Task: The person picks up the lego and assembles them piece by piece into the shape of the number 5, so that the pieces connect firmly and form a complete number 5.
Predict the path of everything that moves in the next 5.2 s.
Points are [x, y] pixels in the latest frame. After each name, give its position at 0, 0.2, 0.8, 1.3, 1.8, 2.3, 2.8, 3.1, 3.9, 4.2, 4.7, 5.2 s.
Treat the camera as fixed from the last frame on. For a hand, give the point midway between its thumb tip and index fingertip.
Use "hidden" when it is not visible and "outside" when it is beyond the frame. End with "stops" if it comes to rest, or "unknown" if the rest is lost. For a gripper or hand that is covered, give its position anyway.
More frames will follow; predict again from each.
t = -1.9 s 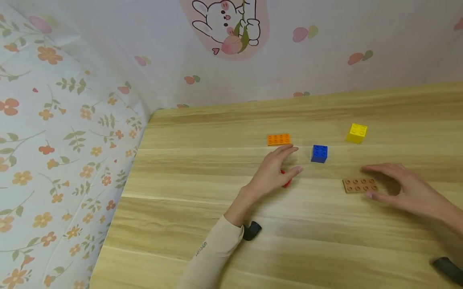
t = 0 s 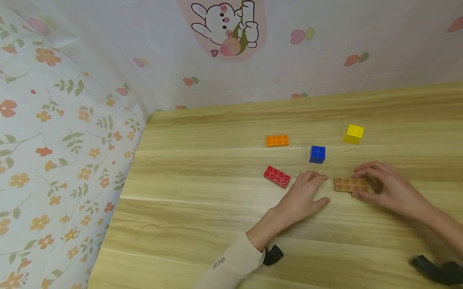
tan 2x4 lego plate: [351, 185] [344, 186] [329, 186] [328, 186] [327, 186] [327, 186] [326, 185] [326, 186] [326, 185] stops
blue 2x2 lego brick: [318, 154] [318, 154] [318, 154] [318, 154] [318, 154] [317, 155] [325, 158] [333, 161] [339, 169] [338, 172] [336, 176] [335, 178]
left hand: [332, 188] [334, 188] [326, 187] [325, 187] [324, 187] [325, 188] [324, 187] stops
right hand: [358, 189] [350, 190] [335, 187] [334, 164] [322, 154] [323, 153] [332, 158] [340, 162] [345, 170] [344, 173] [341, 177] [339, 181]

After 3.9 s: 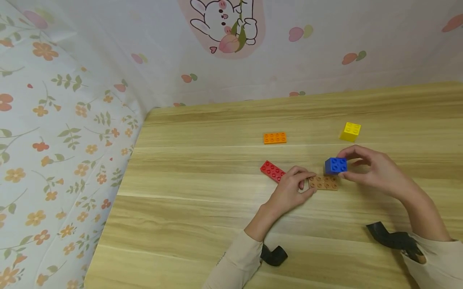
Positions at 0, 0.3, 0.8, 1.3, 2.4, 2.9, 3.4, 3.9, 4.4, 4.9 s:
blue 2x2 lego brick: [336, 166] [335, 169] [333, 173] [332, 175] stops
right hand: [342, 167] [341, 170] [338, 174] [336, 177] [333, 177] stops

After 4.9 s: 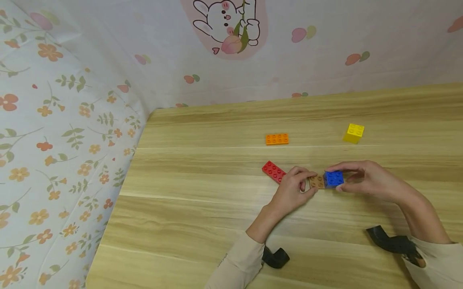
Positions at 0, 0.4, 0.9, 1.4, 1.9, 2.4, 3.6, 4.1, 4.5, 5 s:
red 2x4 lego plate: [275, 173] [275, 173] [275, 173] [275, 173] [275, 173] [275, 173] [275, 173] [276, 169] [284, 168] [298, 171]
left hand: [321, 183] [320, 183] [320, 183] [321, 183] [323, 183] [288, 159] [281, 175] [283, 171] [291, 170] [304, 172]

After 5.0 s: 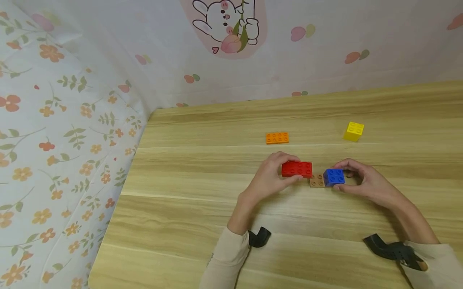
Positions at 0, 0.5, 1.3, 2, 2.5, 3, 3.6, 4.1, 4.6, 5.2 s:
red 2x4 lego plate: [297, 169] [313, 170] [322, 172] [328, 171] stops
left hand: [304, 171] [321, 172] [326, 174] [323, 173] stops
right hand: [337, 179] [339, 174] [339, 175] [347, 173] stops

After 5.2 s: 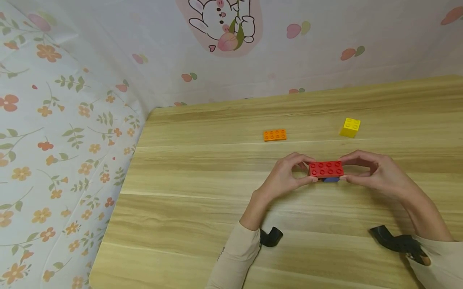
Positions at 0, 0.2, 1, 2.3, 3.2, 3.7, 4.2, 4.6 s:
right hand: [345, 171] [345, 172] [345, 171] [345, 172] [350, 165] [369, 135] [360, 126] [359, 125]

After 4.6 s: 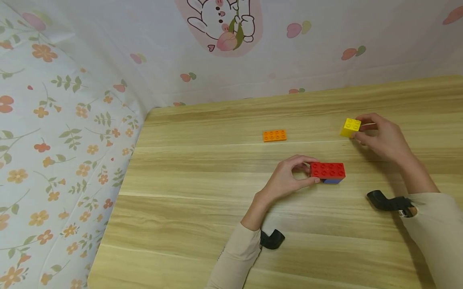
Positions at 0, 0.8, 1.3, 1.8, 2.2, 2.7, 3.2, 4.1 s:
yellow 2x2 lego brick: [351, 128] [352, 126] [351, 126] [343, 135] [335, 148] [328, 160] [328, 163] [323, 167]
left hand: [322, 173] [323, 172] [321, 164] [318, 159] [316, 161] [317, 163] stops
right hand: [360, 126] [362, 125] [360, 127] [352, 137] [346, 150] [338, 162] [336, 166] [331, 171]

